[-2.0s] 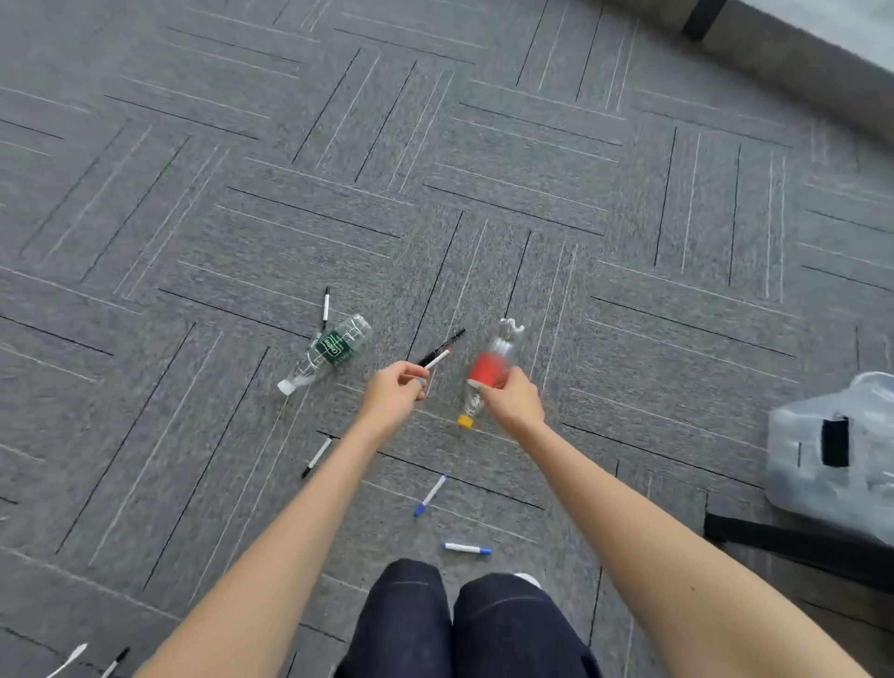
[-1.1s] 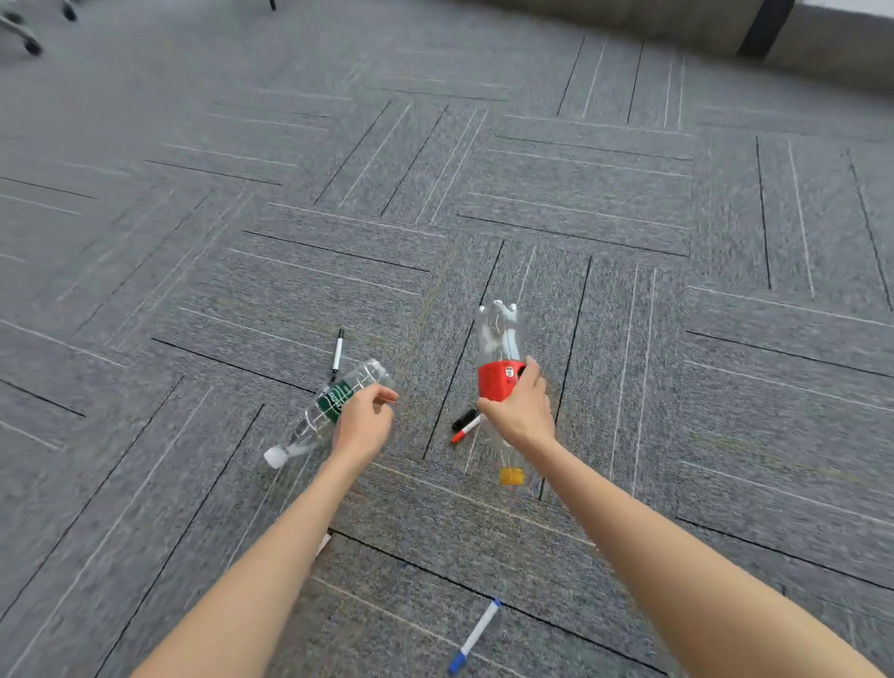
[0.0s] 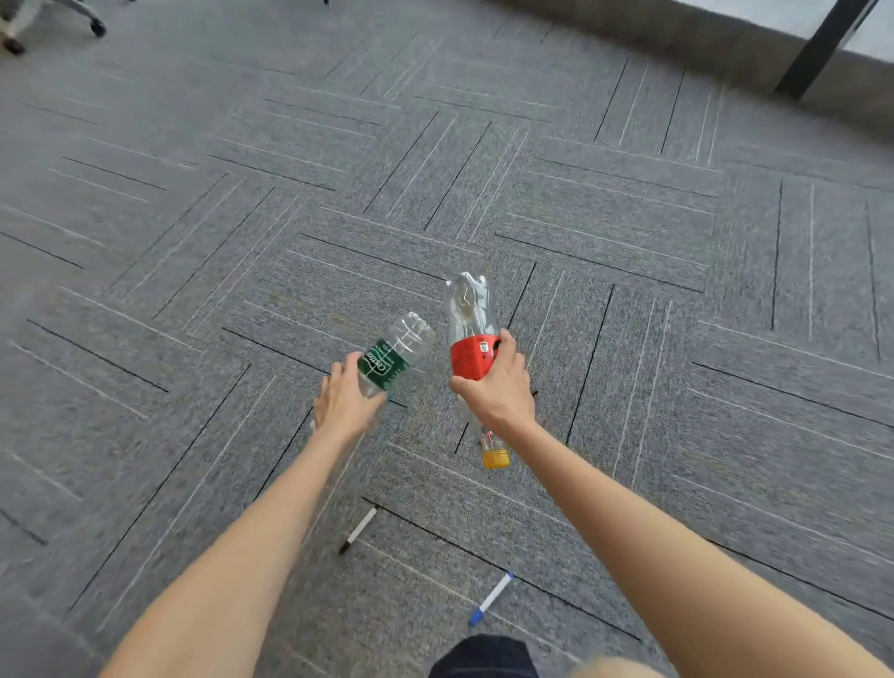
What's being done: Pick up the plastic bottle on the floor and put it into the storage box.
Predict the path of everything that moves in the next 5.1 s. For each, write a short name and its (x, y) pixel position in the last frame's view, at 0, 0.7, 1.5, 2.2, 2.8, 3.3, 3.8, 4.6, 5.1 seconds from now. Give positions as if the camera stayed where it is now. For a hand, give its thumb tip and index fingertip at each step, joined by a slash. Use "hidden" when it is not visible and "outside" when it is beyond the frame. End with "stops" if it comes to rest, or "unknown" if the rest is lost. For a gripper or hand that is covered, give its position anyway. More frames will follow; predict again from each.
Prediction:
clear bottle with red label: (476, 362) outside hidden outside outside outside outside stops
clear bottle with green label: (381, 363) outside hidden outside outside outside stops

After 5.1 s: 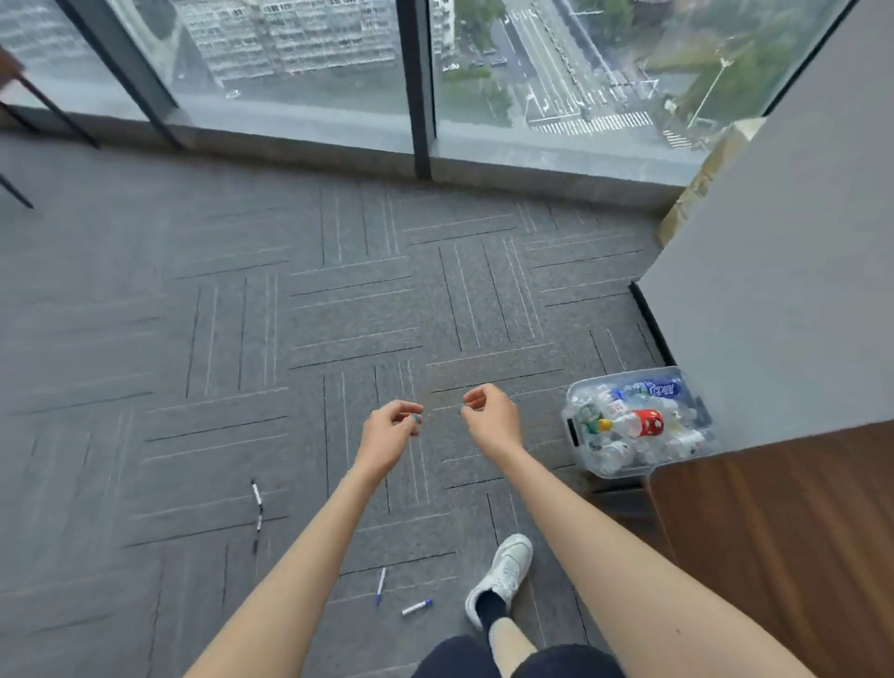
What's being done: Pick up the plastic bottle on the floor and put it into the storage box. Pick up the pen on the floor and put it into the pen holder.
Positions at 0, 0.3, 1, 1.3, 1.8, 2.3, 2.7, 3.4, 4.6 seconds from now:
white pen with black cap: hidden (288, 613) (288, 613) (288, 613) (303, 602) (315, 592) (328, 576) (334, 533) hidden
white pen with blue cap: (380, 586) (380, 586) (380, 586) (380, 586) (378, 593) (381, 597) (396, 604) (360, 517) (301, 498)
white pen with red cap: hidden hidden (346, 495) (346, 495) (346, 495) (346, 495) (346, 495) (346, 495) (275, 520)
black pen: hidden hidden (347, 482) (347, 482) (347, 482) (347, 482) (347, 482) (347, 482) (274, 507)
left hand: (412, 424)/(424, 415) (310, 553)/(322, 539) (300, 607)/(303, 599) (316, 602)/(319, 593) (310, 599)/(295, 587) (313, 598)/(311, 596) (325, 589)/(327, 578) (338, 536)/(337, 529) (278, 523)/(277, 521)
right hand: (467, 408)/(466, 403) (362, 520)/(361, 512) (339, 570)/(336, 567) (358, 572)/(353, 570) (376, 588)/(371, 590) (384, 599)/(387, 597) (398, 604)/(403, 596) (364, 518)/(366, 519) (303, 505)/(307, 502)

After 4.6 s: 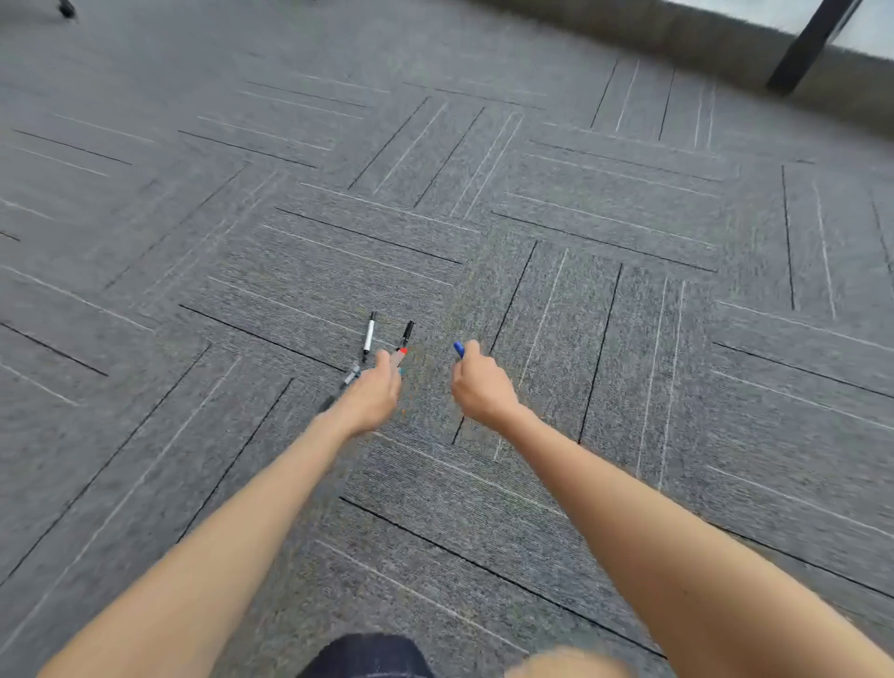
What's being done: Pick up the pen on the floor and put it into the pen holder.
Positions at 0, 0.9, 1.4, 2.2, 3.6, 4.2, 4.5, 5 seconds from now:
white pen with blue cap: (460, 350) (364, 327) (332, 357) (315, 302) hidden hidden hidden hidden
white pen with red cap: (397, 359) (307, 358) (266, 371) (209, 312) hidden hidden hidden hidden
black pen: (405, 338) (320, 344) (273, 356) (232, 293) hidden hidden hidden hidden
white pen with black ends: (369, 335) (371, 323) (327, 357) (315, 300) hidden hidden hidden hidden
grey pen: (342, 384) (342, 384) (342, 384) (294, 298) hidden hidden hidden hidden
left hand: (398, 369)/(395, 370) (312, 360)/(312, 374) (273, 371)/(279, 381) (227, 312)/(239, 324) unknown
right hand: (459, 361)/(463, 364) (357, 333)/(379, 332) (345, 356)/(345, 357) (315, 305)/(340, 309) unknown

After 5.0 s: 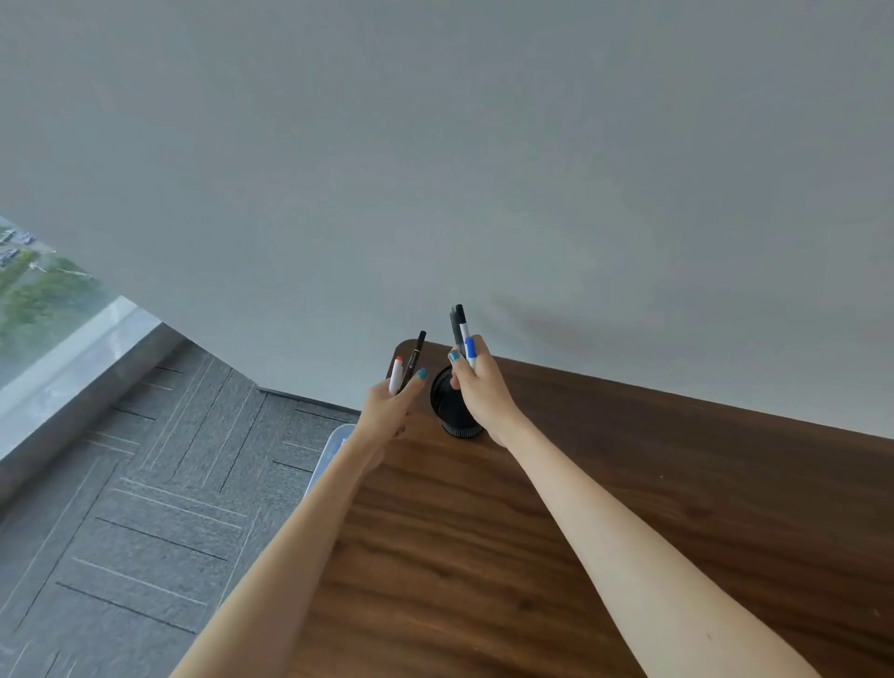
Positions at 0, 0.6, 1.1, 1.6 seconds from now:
white pen with blue cap: (471, 351) (451, 400) hidden hidden
white pen with red cap: (397, 375) (375, 363) (433, 373) (463, 394)
black pen: (415, 356) (370, 345) (414, 355) (480, 382)
white pen with black ends: (464, 327) (462, 401) hidden hidden
grey pen: (455, 331) (473, 355) (486, 373) (486, 373)
left hand: (425, 372)/(399, 397) (401, 353)/(406, 382) (445, 358)/(456, 337) (481, 397)/(452, 336)
right hand: (454, 350)/(455, 357) (456, 361)/(453, 357) (494, 375)/(490, 367) (497, 385)/(482, 377)

